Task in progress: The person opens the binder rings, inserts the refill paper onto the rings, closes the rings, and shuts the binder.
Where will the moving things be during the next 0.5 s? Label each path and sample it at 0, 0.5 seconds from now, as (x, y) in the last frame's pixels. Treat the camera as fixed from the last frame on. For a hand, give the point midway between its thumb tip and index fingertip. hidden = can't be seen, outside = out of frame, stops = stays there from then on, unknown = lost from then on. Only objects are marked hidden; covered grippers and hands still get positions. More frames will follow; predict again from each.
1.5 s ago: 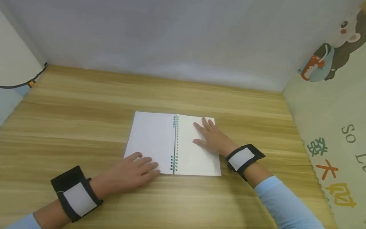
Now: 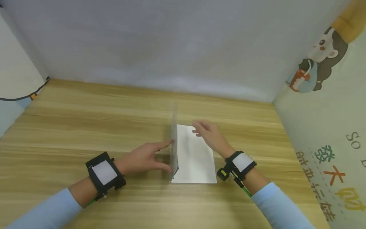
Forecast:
purple ring binder notebook: (186, 151) (194, 150)
right hand: (190, 122) (202, 124)

